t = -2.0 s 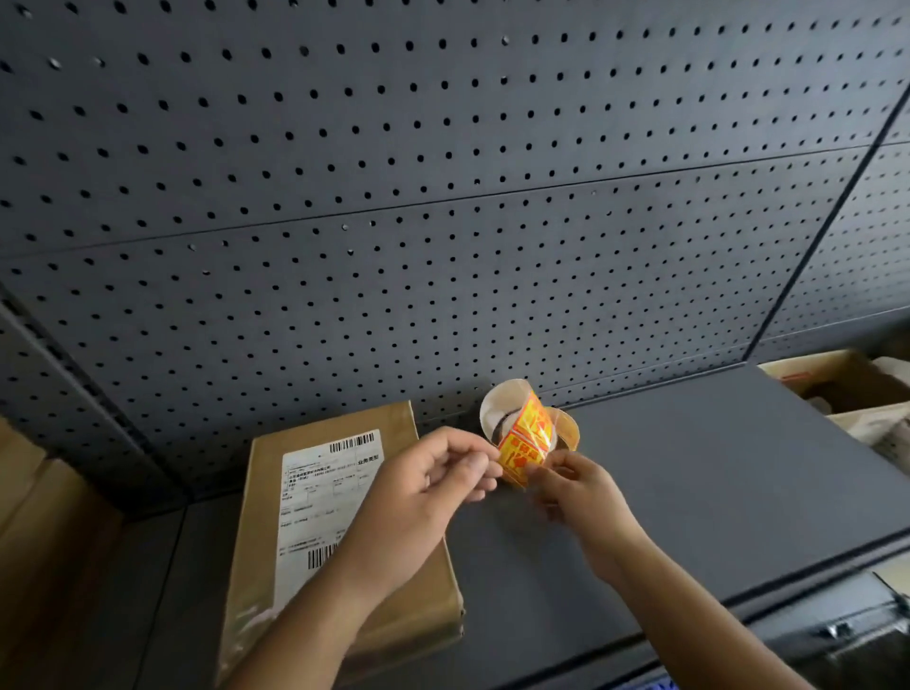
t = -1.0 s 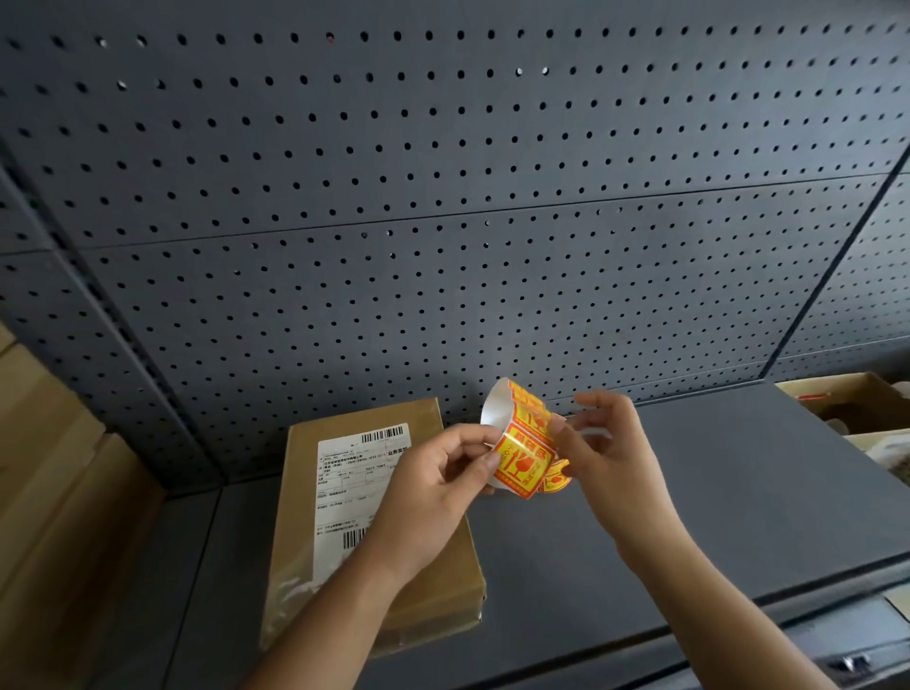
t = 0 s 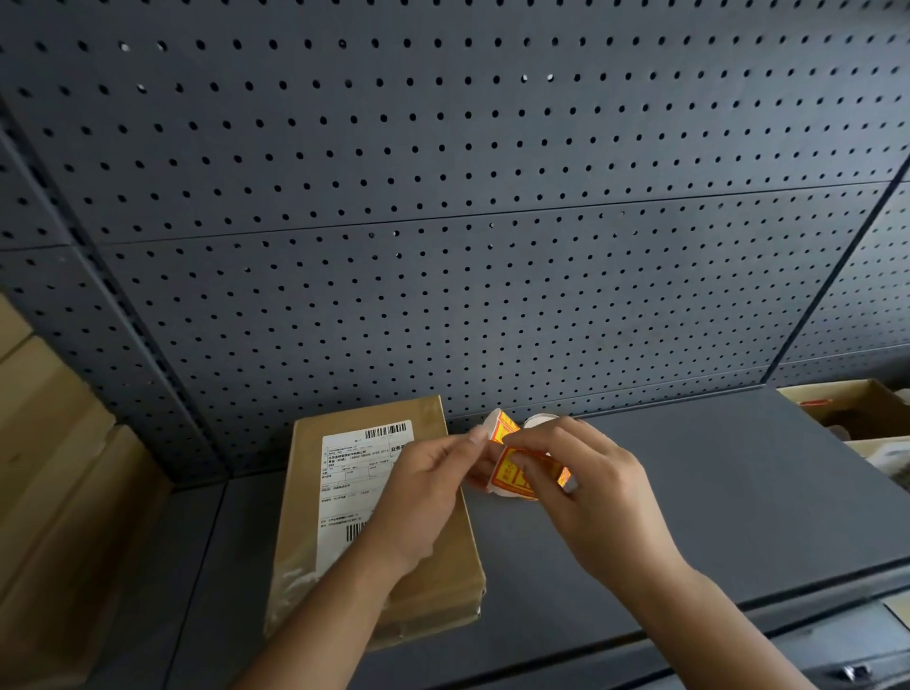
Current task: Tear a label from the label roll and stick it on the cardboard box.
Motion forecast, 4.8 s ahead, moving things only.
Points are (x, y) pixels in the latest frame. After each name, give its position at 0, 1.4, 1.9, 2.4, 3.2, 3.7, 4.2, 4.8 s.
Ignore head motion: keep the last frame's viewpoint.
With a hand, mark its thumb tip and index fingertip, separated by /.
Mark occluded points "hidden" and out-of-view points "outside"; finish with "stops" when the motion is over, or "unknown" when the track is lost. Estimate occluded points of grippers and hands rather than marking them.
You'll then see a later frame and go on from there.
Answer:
roll of yellow fragile labels: (532, 447) (522, 442) (491, 441) stops
yellow fragile label: (513, 474) (541, 472) (524, 481) (433, 488) (321, 430) (311, 431) (310, 431) (318, 433)
left hand: (484, 425)/(521, 455) (499, 439)/(502, 462) (513, 449)/(508, 460) (413, 475)/(415, 483) (305, 421)/(309, 436) (302, 423)/(300, 437) (305, 422)/(292, 438) (298, 424)/(316, 408)
right hand: (520, 452)/(508, 444) (568, 433)/(560, 444) (522, 448)/(512, 432) (455, 466)/(449, 455) (339, 410)/(330, 403) (330, 410)/(323, 410) (331, 413)/(325, 416) (335, 410)/(347, 399)

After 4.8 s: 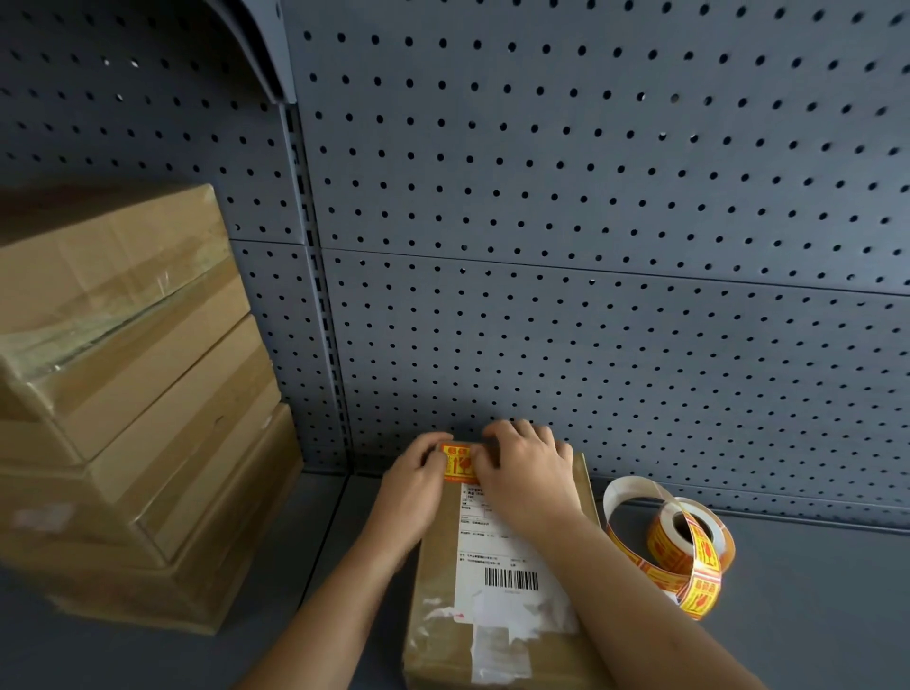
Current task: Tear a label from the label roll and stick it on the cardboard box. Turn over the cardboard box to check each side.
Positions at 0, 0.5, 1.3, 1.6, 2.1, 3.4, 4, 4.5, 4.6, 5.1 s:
MAKEUP cardboard box: (505, 580) (505, 580) (505, 580) (505, 580) (505, 580) (513, 522) (517, 519) (535, 525) stops
yellow fragile label: (461, 462) (463, 462) (460, 464) (460, 463) (447, 516) (447, 516) (447, 516) (447, 516) hidden hidden
left hand: (439, 446)/(456, 434) (435, 437)/(452, 447) (453, 442)/(458, 446) (440, 446)/(453, 450) (419, 442)/(426, 440) (447, 597)/(415, 514) outside/(486, 602) (446, 579)/(453, 515) (441, 557)/(468, 511) (436, 656)/(439, 612)
right hand: (478, 442)/(485, 431) (489, 440)/(483, 446) (469, 445)/(482, 453) (489, 451)/(482, 448) (578, 429)/(567, 408) (573, 634)/(602, 526) (623, 477)/(590, 463) (652, 591)/(615, 583) (645, 608)/(607, 600) (653, 534)/(616, 521)

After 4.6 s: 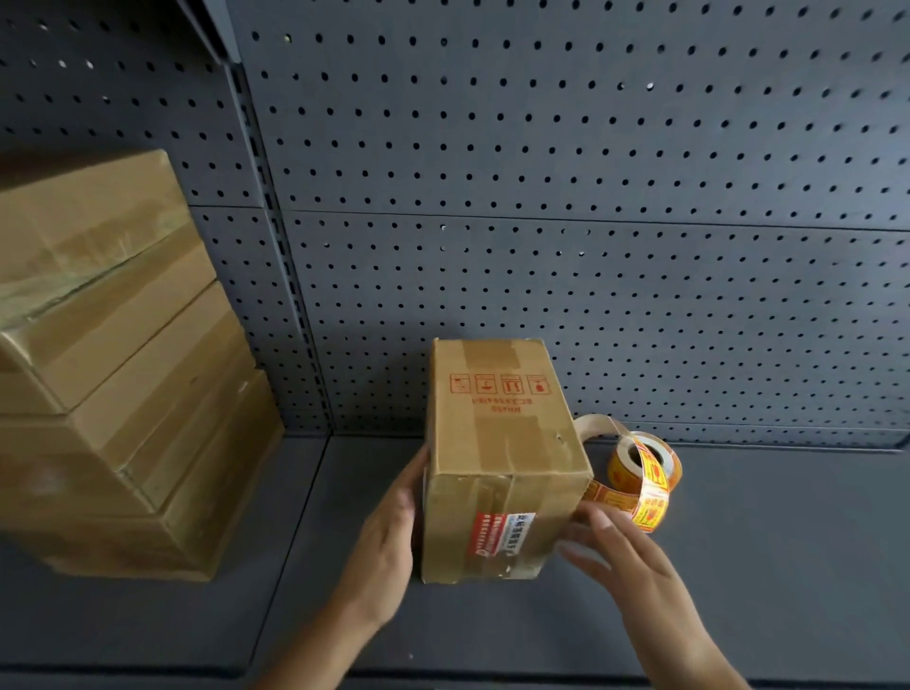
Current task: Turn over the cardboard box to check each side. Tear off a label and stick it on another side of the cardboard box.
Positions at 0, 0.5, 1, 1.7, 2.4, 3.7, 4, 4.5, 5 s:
MAKEUP cardboard box: (500, 458) (497, 455) (484, 452) (485, 446) (484, 476) (474, 512) stops
left hand: (410, 482)/(438, 450) (409, 565)/(411, 530) (454, 598)/(429, 520) (398, 478)/(428, 461) (394, 465)/(416, 437) (416, 433)/(397, 399) (482, 432)/(476, 397) (527, 457)/(539, 439) (601, 462)/(596, 401)
right hand: (595, 517)/(563, 513) (604, 457)/(573, 450) (559, 391)/(527, 396) (588, 506)/(569, 483) (565, 472)/(555, 423) (651, 522)/(629, 492) (666, 505)/(645, 489) (684, 507)/(662, 494) (648, 456)/(641, 457)

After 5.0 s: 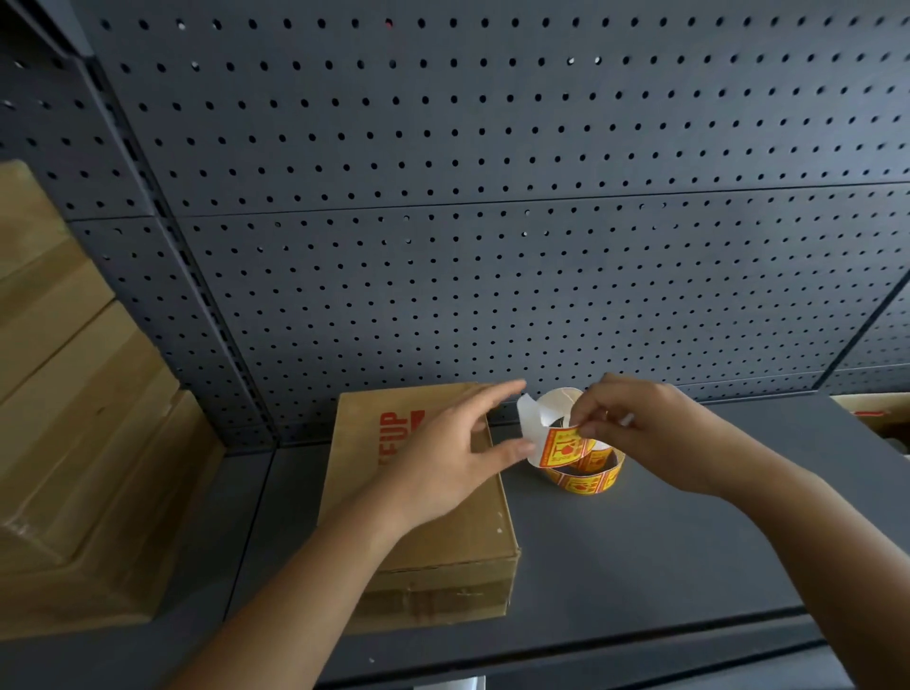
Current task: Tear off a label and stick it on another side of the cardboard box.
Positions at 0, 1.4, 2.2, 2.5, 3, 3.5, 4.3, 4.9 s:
roll of yellow fragile labels: (580, 458) (563, 464) (563, 443) stops
yellow fragile label: (566, 447) (526, 415) (552, 373) (462, 381) (321, 408) (278, 383) (301, 385) (306, 389)
left hand: (534, 440)/(527, 381) (512, 420)/(522, 411) (512, 398)/(520, 402) (480, 379)/(505, 406) (392, 405)/(408, 423) (354, 387)/(335, 412) (354, 395)/(338, 418) (351, 394)/(332, 402)
right hand: (581, 428)/(574, 429) (564, 405)/(561, 415) (589, 381)/(590, 387) (519, 403)/(515, 403) (434, 402)/(426, 409) (375, 378)/(380, 402) (375, 388)/(384, 406) (375, 393)/(393, 380)

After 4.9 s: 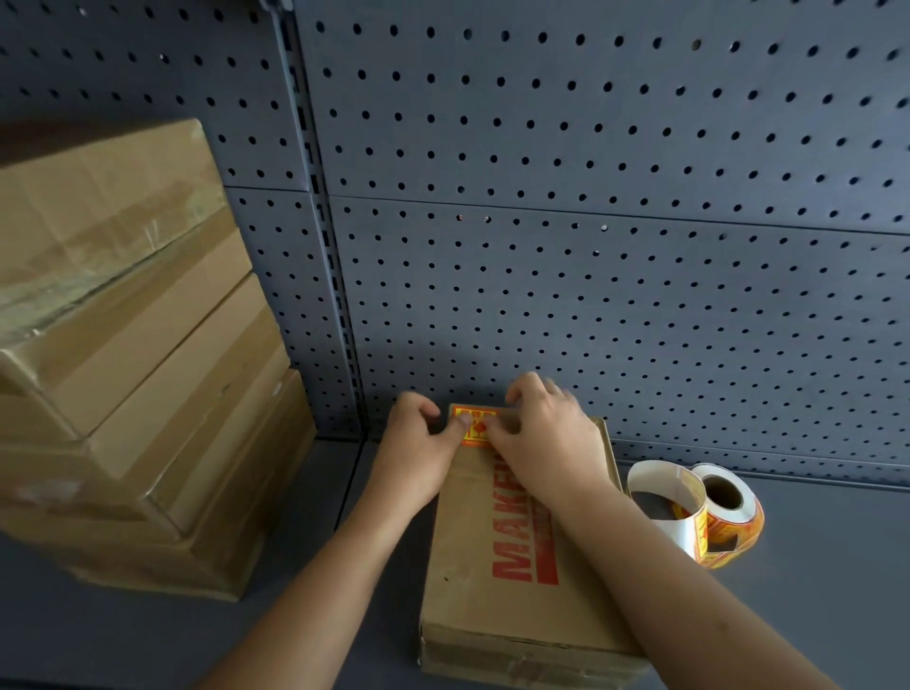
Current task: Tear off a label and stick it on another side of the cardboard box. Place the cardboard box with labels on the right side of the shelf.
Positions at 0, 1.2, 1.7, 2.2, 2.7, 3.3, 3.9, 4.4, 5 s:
MAKEUP cardboard box: (526, 552) (526, 552) (526, 552) (536, 531) (536, 490) (524, 496) (611, 520) outside outside
yellow fragile label: (476, 425) (475, 422) outside stops
left hand: (465, 408)/(441, 411) (458, 408)/(472, 414) (442, 405)/(441, 407) (478, 523)/(481, 482) (467, 551)/(434, 449) (484, 596)/(440, 491) (571, 629)/(498, 477) outside/(764, 504) outside
right hand: (493, 412)/(510, 400) (499, 405)/(503, 412) (592, 400)/(587, 371) (605, 533)/(596, 508) (603, 562)/(620, 481) (575, 593)/(610, 502) (682, 610)/(721, 514) outside outside

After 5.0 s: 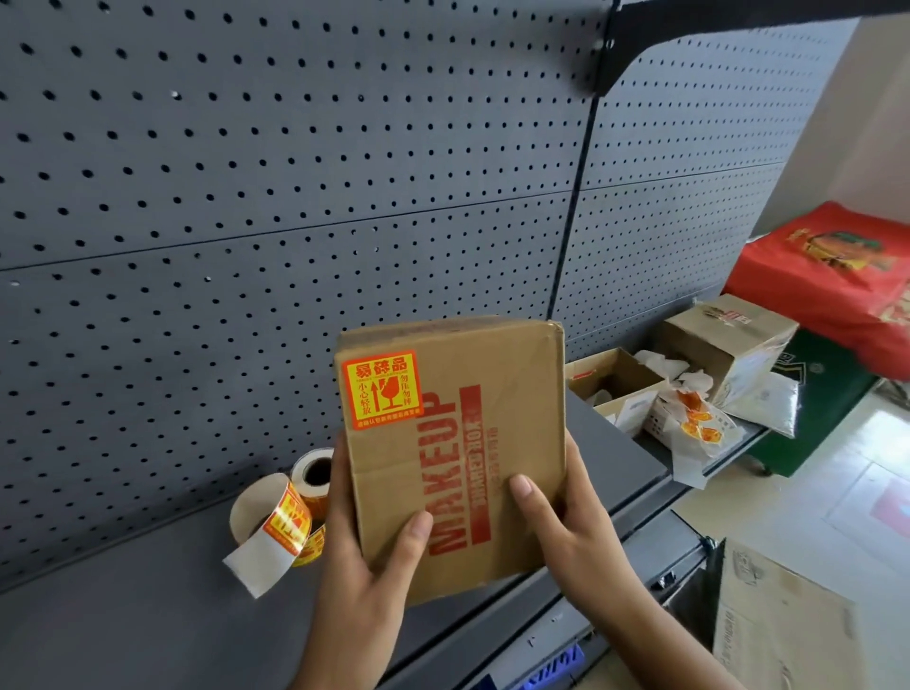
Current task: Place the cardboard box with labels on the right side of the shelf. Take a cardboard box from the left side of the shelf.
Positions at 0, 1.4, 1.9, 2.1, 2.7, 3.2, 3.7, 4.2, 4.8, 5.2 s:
MAKEUP cardboard box: (455, 455) (580, 364) (569, 352) (559, 350) (552, 342) (553, 342) (554, 343) (554, 343) hidden hidden
left hand: (430, 522)/(361, 438) (573, 408)/(508, 370) (565, 406)/(503, 355) (557, 410)/(499, 365) (545, 400)/(487, 360) (546, 403)/(479, 363) (516, 434)/(479, 425) (395, 506)/(364, 520) outside unknown
right hand: (514, 481)/(533, 414) (612, 380)/(605, 342) (593, 381)/(592, 349) (587, 385)/(583, 353) (575, 378)/(576, 351) (580, 377)/(576, 358) (579, 414)/(579, 415) (462, 457)/(466, 459) outside/(236, 685) outside

